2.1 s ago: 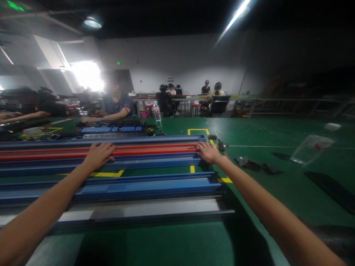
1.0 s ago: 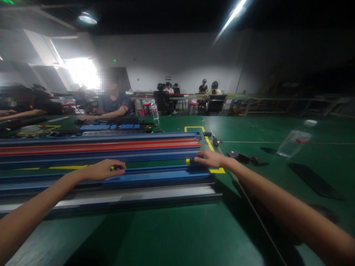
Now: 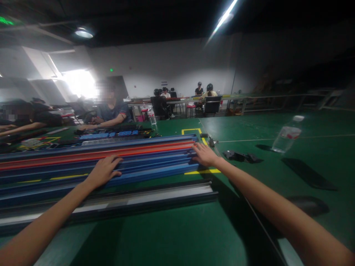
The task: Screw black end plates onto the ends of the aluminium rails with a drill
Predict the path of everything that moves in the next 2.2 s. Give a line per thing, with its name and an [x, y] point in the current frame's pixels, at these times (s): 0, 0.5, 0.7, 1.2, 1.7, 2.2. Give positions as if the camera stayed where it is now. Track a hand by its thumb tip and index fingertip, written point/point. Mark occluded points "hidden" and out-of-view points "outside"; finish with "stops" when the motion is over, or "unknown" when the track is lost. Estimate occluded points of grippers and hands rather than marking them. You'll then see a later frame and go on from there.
blue aluminium rail: [100, 182] [103, 179] [108, 176] [116, 174] stops
left hand: [120, 170]/[123, 160] [120, 167]/[123, 157] [122, 164]/[124, 155] [140, 165]/[142, 156] [191, 203]/[187, 180] [188, 209]/[185, 186]
right hand: [193, 158]/[191, 147] [192, 158]/[191, 153] [193, 158]/[191, 153] [192, 155]/[192, 150] [229, 153]/[226, 154] [243, 164]/[244, 165]

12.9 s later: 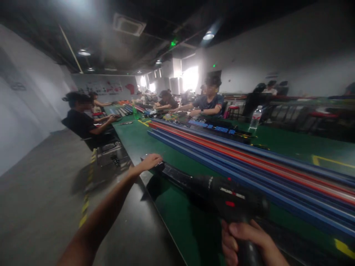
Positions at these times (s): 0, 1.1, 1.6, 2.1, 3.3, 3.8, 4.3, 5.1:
black and silver aluminium rail: [202, 194] [214, 200] [211, 201] [209, 199] [209, 199] [213, 202] [201, 195] [200, 199]
black cordless drill: [236, 207] [189, 183] [184, 188] [182, 188] hidden hidden hidden hidden
right hand: [221, 216]/[219, 223] [177, 185]/[178, 187] [171, 189]/[173, 191] [170, 190]/[171, 195] unknown

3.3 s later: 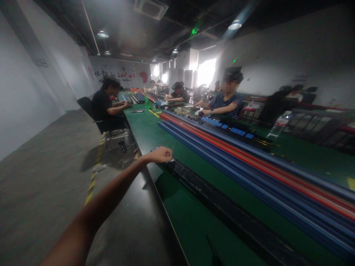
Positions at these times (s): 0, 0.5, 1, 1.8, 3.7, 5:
black and silver aluminium rail: [222, 206] [225, 210] [217, 202] [211, 204] [244, 215] [260, 210]
left hand: [172, 158]/[168, 159] [170, 158]/[166, 158] [172, 157]/[167, 158] [173, 156]/[168, 158] [149, 261]/[162, 244] [199, 166]/[198, 156]

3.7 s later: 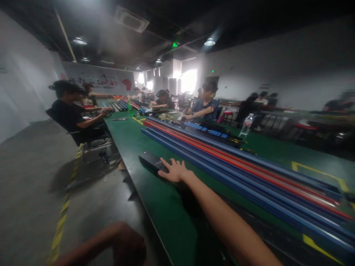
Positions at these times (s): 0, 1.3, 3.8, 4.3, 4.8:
black and silver aluminium rail: [214, 201] [234, 198] [233, 185] [234, 186] [214, 183]
left hand: [128, 260]/[143, 242] [178, 165]/[177, 156] unknown
right hand: [158, 174]/[162, 158] outside [349, 264]/outside outside outside/[295, 265]

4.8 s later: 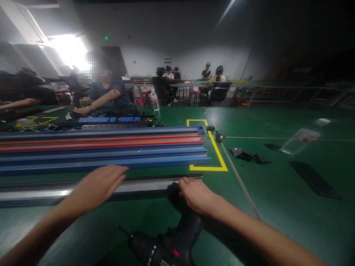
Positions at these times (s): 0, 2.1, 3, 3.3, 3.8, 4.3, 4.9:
black and silver aluminium rail: [83, 192] [153, 194] [132, 193] [126, 195] [120, 198] stops
black cordless drill: [169, 245] [278, 227] [285, 241] stops
black end plate: hidden hidden [238, 152] [237, 152] [240, 155] [229, 168] [214, 196]
left hand: [119, 179]/[124, 170] [220, 224]/[233, 210] [184, 201]/[185, 180] [185, 203]/[185, 181] [185, 202]/[186, 182] [185, 202]/[186, 180] [179, 202]/[182, 182]
right hand: [182, 192]/[181, 190] [282, 237]/[270, 223] [236, 158]/[236, 154] [235, 157]/[236, 154] [240, 154]/[238, 158] [235, 164]/[234, 168] [220, 189]/[221, 193]

